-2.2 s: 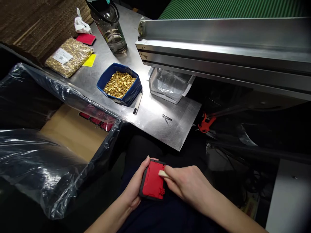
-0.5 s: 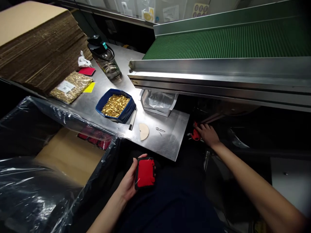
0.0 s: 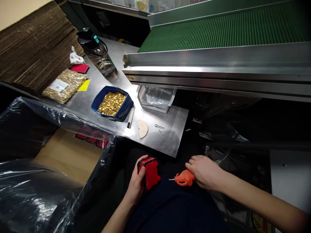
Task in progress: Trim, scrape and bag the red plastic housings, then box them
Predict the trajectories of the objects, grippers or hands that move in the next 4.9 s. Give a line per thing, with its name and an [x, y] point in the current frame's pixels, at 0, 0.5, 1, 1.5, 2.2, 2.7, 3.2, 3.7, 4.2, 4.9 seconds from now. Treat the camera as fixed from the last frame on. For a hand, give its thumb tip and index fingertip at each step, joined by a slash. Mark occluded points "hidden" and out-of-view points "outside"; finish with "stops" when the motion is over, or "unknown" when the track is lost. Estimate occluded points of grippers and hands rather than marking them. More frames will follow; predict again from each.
red plastic housing with black rim: [150, 173] [150, 174] [164, 184] [145, 173] [166, 153] [165, 145] [164, 142] stops
orange air blow gun: [185, 178] [182, 178] [190, 176] [194, 159] [191, 128] [194, 126] stops
small clear plastic bag: hidden hidden hidden hidden hidden hidden hidden hidden [153, 98] [168, 121]
left hand: [146, 164]/[147, 157] [148, 169]/[147, 158] [159, 198]/[168, 161] [137, 162]/[144, 155] [164, 141]/[162, 139] [162, 136]/[161, 132] [159, 127]/[158, 128] [159, 95]/[155, 96] [157, 94]/[154, 101] [163, 118]/[161, 121]
right hand: [195, 174]/[192, 170] [195, 180]/[193, 176] [207, 172]/[207, 173] [201, 154]/[194, 150] [197, 126]/[195, 120] [194, 134]/[196, 131] [196, 135]/[196, 134] [197, 145]/[197, 145] [195, 134]/[193, 133] [171, 120]/[176, 129]

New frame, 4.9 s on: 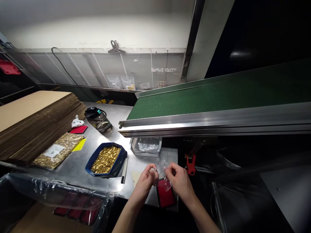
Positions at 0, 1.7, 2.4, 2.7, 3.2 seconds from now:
red plastic housing with black rim: [166, 193] [179, 196] [188, 191] [186, 191] [181, 197]
small clear plastic bag: [162, 170] [175, 180] [185, 177] [184, 178] [178, 189]
left hand: [157, 170]/[157, 170] [167, 178]/[162, 195] [170, 195]/[175, 195] [176, 188]/[177, 195] [180, 210]/[180, 220]
right hand: [165, 168]/[171, 177] [193, 221]/[189, 214] [191, 203]/[190, 206] [187, 207]/[187, 202] [186, 211]/[182, 207]

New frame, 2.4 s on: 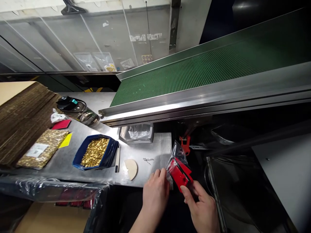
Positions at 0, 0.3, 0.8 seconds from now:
red plastic housing with black rim: [180, 175] [178, 174] [173, 180]
small clear plastic bag: [177, 162] [176, 163] [170, 174]
left hand: [163, 180]/[167, 180] [167, 174]/[168, 180] [171, 195]/[171, 203]
right hand: [182, 187]/[182, 188] [178, 190]/[179, 184] [178, 193]/[174, 189]

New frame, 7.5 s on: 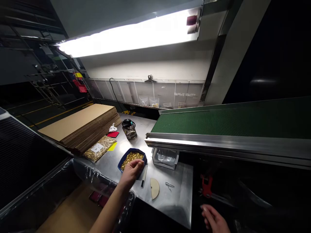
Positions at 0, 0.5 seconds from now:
left hand: [142, 161]/[143, 163] [181, 197]/[181, 202]
right hand: [200, 206]/[197, 207] [180, 199]/[174, 196]

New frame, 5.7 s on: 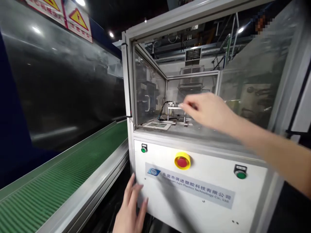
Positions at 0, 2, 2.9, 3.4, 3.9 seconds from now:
red plastic housing with black rim: hidden [132, 125] [92, 131] outside hidden
right hand: [183, 106]/[189, 112] [121, 128]/[124, 124] [83, 131]/[88, 128] unknown

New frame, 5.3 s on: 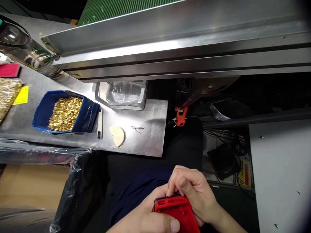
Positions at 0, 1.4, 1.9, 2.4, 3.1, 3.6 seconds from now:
red plastic housing with black rim: [177, 214] [179, 216] [174, 213] [169, 215] [163, 211] [165, 212]
metal nail clipper: [138, 129] [138, 129] [138, 129] [137, 130] [173, 154] [164, 186]
left hand: outside/[197, 212] [179, 227]/[189, 202] [174, 222]/[185, 200] outside/[177, 190] outside/[169, 184] [161, 224]/[176, 185]
right hand: [179, 180]/[175, 199] [199, 205]/[172, 195] [197, 205]/[170, 190] [141, 137]/[141, 132] [172, 160]/[171, 151] [166, 196]/[162, 192]

